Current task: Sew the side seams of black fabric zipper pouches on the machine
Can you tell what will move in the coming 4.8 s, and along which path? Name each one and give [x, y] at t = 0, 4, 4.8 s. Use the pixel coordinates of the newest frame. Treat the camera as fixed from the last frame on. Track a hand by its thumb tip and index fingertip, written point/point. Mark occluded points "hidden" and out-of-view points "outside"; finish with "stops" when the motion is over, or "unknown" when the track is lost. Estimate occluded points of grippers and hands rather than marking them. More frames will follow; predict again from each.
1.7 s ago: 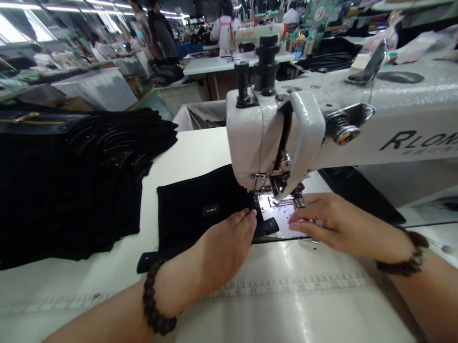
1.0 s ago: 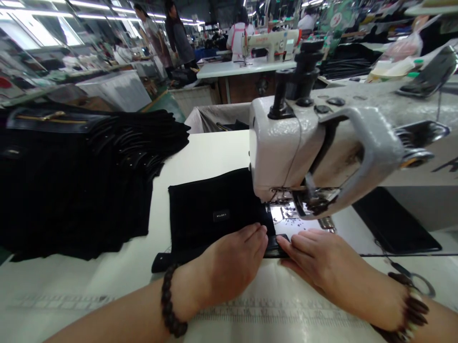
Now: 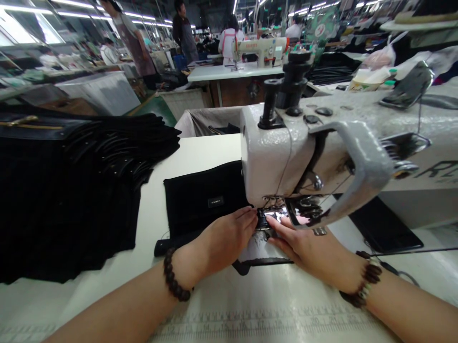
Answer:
right hand: [275, 236]/[267, 219] outside/[213, 300] unknown

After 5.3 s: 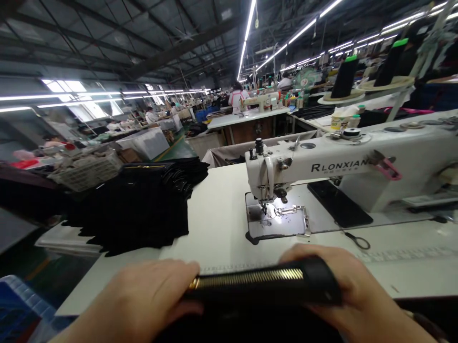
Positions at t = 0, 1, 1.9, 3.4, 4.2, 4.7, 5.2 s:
black fabric zipper pouch: [254, 303] [235, 270] [239, 273] [241, 259] [246, 242] stops
left hand: [202, 284]/[198, 270] [248, 223]/[248, 228] [248, 219]/[241, 227] [255, 217]/[251, 224] unknown
right hand: [278, 271]/[277, 274] [262, 245]/[276, 265] [264, 244]/[271, 259] [275, 246]/[273, 251] [274, 226]/[269, 228] [272, 226]/[270, 232] [273, 230]/[269, 232]

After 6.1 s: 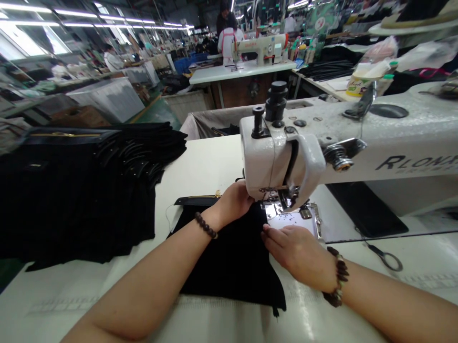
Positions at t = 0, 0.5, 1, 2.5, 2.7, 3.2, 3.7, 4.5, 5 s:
black fabric zipper pouch: [232, 255] [215, 247] [216, 230] stops
left hand: [254, 194]/[260, 194] [251, 237]/[263, 229] [252, 220]/[261, 216] [253, 242]/[268, 234] [257, 247]/[272, 249] [246, 238]/[259, 228] [258, 265]/[261, 266] [259, 274]/[265, 275] [259, 277]/[265, 279]
right hand: [274, 242]/[263, 239] [273, 246]/[263, 242] [274, 229]/[263, 226] [282, 279]/[279, 263] [282, 273]/[275, 265] [288, 276]/[276, 267] [279, 276]/[269, 267] [287, 274]/[286, 293] [284, 289]/[288, 284]

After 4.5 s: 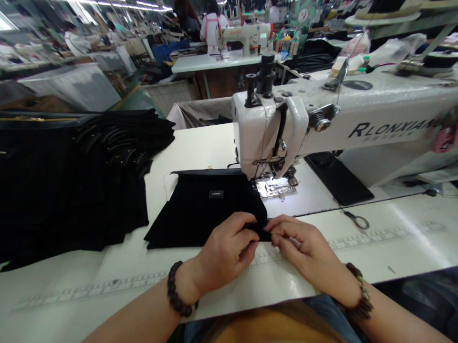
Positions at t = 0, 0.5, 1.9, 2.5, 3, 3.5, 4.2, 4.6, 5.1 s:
left hand: [254, 241]/[259, 242] [253, 244]/[259, 245] [256, 244]/[262, 247] [248, 231]/[258, 226] [259, 243]/[268, 240] [262, 242]/[269, 244] [265, 244]/[272, 245] [266, 245]/[271, 245] [266, 248]/[268, 249]
right hand: [278, 237]/[277, 252] [275, 251]/[279, 246] [276, 246]/[271, 240] [278, 253]/[269, 252] [277, 252]/[279, 263] [280, 260]/[273, 256] [283, 258]/[276, 256] [283, 252]/[272, 245] [282, 258]/[274, 254]

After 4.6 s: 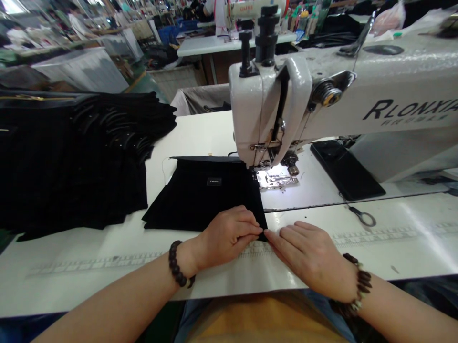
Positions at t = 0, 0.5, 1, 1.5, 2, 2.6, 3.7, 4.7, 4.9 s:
black fabric zipper pouch: [208, 195] [207, 197] [207, 196] [208, 185] [207, 166] [204, 156] [195, 222] [213, 257] [213, 260]
left hand: [260, 235]/[266, 235] [260, 238]/[262, 239] [256, 240]/[260, 240] [253, 225]/[258, 223] [248, 197]/[253, 195] [245, 180]/[249, 182] [235, 191]/[247, 184] [238, 298]/[258, 247] [221, 331]/[250, 311]
right hand: [277, 243]/[266, 235] [275, 249]/[268, 245] [279, 256]/[264, 242] [277, 240]/[260, 225] [267, 205]/[258, 195] [262, 196]/[259, 192] [262, 199]/[261, 195] [289, 290]/[302, 306] outside/[268, 326]

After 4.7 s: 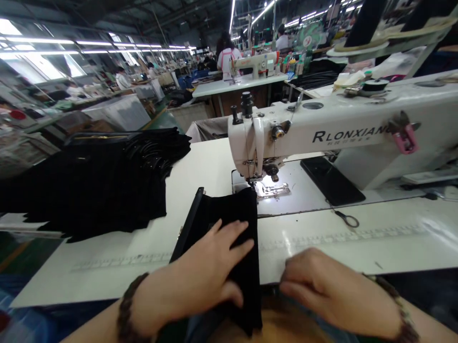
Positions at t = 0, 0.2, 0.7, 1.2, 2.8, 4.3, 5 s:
black fabric zipper pouch: [218, 250] [219, 253] [226, 264] [223, 259] [222, 258] [226, 241] [225, 203]
left hand: [239, 286]/[255, 242] [224, 313]/[248, 296] [247, 321]/[271, 306] [249, 324]/[269, 326] outside/[267, 342] [266, 310]/[267, 311] [255, 240]/[255, 248]
right hand: [280, 277]/[292, 292] [275, 325]/[266, 317] [266, 341]/outside outside [273, 334]/outside [288, 303]/[283, 320] [266, 245]/[269, 250]

